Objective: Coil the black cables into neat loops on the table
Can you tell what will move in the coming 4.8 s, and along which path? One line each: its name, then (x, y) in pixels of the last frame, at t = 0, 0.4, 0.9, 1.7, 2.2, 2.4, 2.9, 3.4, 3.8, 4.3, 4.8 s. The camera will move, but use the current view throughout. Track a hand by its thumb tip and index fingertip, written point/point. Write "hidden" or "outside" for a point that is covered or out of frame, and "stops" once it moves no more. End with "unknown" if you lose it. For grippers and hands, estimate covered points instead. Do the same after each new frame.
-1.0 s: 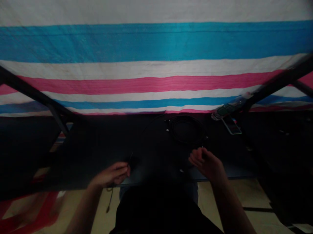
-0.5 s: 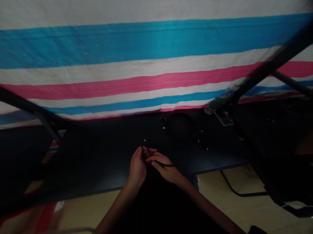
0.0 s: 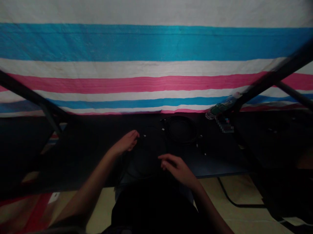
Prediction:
black cable: (145, 155) (146, 158) (146, 161) (147, 160) (155, 153) (155, 147) (148, 150) (153, 151) (150, 151) (151, 152) (148, 149)
left hand: (140, 133)/(139, 137) (149, 135)/(148, 137) (150, 138)/(150, 142) (139, 136)/(138, 139) (148, 135)/(149, 138) (137, 142)/(140, 141) (138, 132)/(139, 130) (143, 140)/(145, 137) (131, 139)/(132, 140) (130, 152)/(126, 157) (133, 145)/(128, 144)
right hand: (161, 164)/(156, 160) (149, 143)/(148, 137) (155, 143)/(153, 137) (163, 144)/(160, 139) (164, 132)/(164, 135) (173, 129)/(174, 133) (163, 142)/(162, 142) (169, 134)/(167, 135) (172, 139)/(170, 141) (172, 144)/(170, 145) (163, 156)/(166, 165)

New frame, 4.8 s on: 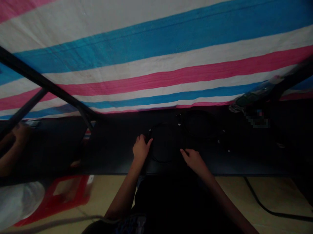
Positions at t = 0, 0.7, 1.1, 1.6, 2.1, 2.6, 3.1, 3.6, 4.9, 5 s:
black cable: (165, 143) (149, 149) (141, 134) (137, 130) stops
black cable: hidden hidden hidden (200, 128) (211, 123) (168, 134) (172, 149) (176, 148) (179, 157) (180, 159)
left hand: (150, 139)/(146, 139) (138, 133)/(138, 128) (135, 120)/(136, 117) (162, 144)/(164, 140) (157, 142)/(159, 139) (159, 134)/(159, 130) (153, 138)/(154, 136) (157, 134)/(157, 131) (169, 153)/(171, 156) (177, 158)/(177, 163)
right hand: (180, 150)/(184, 159) (167, 147)/(164, 141) (185, 140)/(181, 138) (194, 134)/(192, 132) (231, 114)/(227, 112) (170, 160)/(164, 156) (196, 137)/(197, 133) (199, 136)/(197, 132) (184, 153)/(182, 152) (181, 157)/(180, 156)

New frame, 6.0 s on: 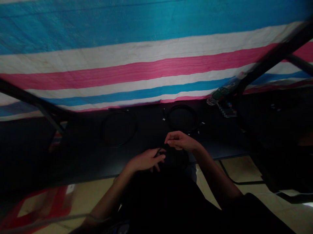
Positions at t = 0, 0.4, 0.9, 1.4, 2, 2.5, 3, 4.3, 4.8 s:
black cable: (169, 155) (163, 154) (160, 156) (162, 146) (159, 137) (149, 149) (155, 130) (163, 144) (158, 147)
left hand: (165, 155)/(166, 152) (132, 156)/(132, 158) (152, 162)/(151, 161) (152, 149)/(153, 147) (144, 147)/(146, 142) (128, 158)/(132, 159) (145, 133)/(148, 128) (153, 150)/(156, 148) (129, 157)/(132, 160)
right hand: (167, 144)/(166, 145) (179, 152)/(176, 151) (171, 157)/(169, 157) (169, 143)/(167, 143) (171, 131)/(169, 131) (173, 144)/(166, 141) (168, 130)/(164, 125) (173, 144)/(171, 144) (187, 144)/(184, 144)

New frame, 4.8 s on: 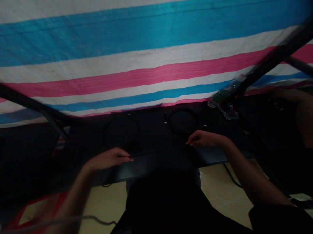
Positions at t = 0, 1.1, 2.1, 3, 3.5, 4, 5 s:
black cable: (160, 151) (163, 141) (153, 150) (167, 145) (158, 157) (162, 149) (164, 149)
left hand: (132, 161)/(135, 164) (149, 145)/(151, 153) (142, 140)/(139, 142) (153, 141)/(153, 149) (158, 129)/(163, 139) (150, 134)/(151, 140) (150, 135)/(151, 139)
right hand: (190, 147)/(186, 147) (183, 140)/(178, 149) (176, 157)/(173, 157) (178, 130)/(174, 134) (157, 148)/(154, 146) (172, 132)/(174, 134) (173, 135)/(175, 141)

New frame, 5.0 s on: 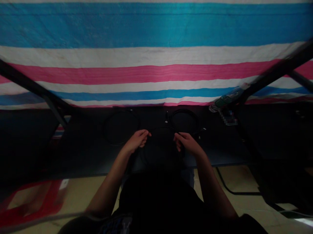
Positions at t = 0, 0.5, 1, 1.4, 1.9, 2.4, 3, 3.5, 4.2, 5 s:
black cable: (162, 147) (167, 138) (161, 143) (161, 146) (158, 149) (168, 141) (171, 146) (165, 145) (163, 149) (163, 151)
left hand: (151, 132)/(151, 136) (154, 135)/(155, 135) (151, 131)/(152, 134) (156, 131)/(156, 135) (154, 132)/(155, 136) (144, 138)/(145, 141) (159, 158)/(155, 161) (150, 140)/(150, 138) (156, 135)/(159, 132) (156, 137)/(155, 140)
right hand: (174, 134)/(174, 140) (184, 123)/(183, 126) (176, 138)/(175, 140) (173, 138)/(178, 141) (167, 136)/(170, 132) (183, 125)/(182, 129) (184, 136)/(189, 142) (179, 146)/(179, 149) (165, 133)/(161, 127) (165, 133)/(165, 136)

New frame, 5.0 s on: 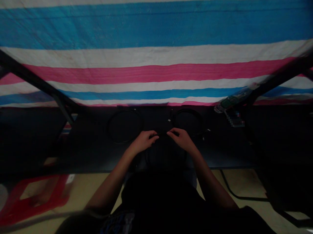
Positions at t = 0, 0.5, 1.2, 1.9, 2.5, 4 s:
black cable: (166, 151) (167, 148) (166, 147) (162, 150) (140, 135) (123, 129)
left hand: (159, 137)/(158, 140) (158, 138)/(158, 140) (154, 139)/(155, 140) (150, 137)/(152, 140) (123, 130)/(124, 124) (105, 127)/(111, 124)
right hand: (168, 133)/(168, 136) (168, 131)/(168, 136) (170, 129)/(169, 134) (173, 131)/(173, 136) (153, 122)/(152, 117) (135, 136)/(130, 135)

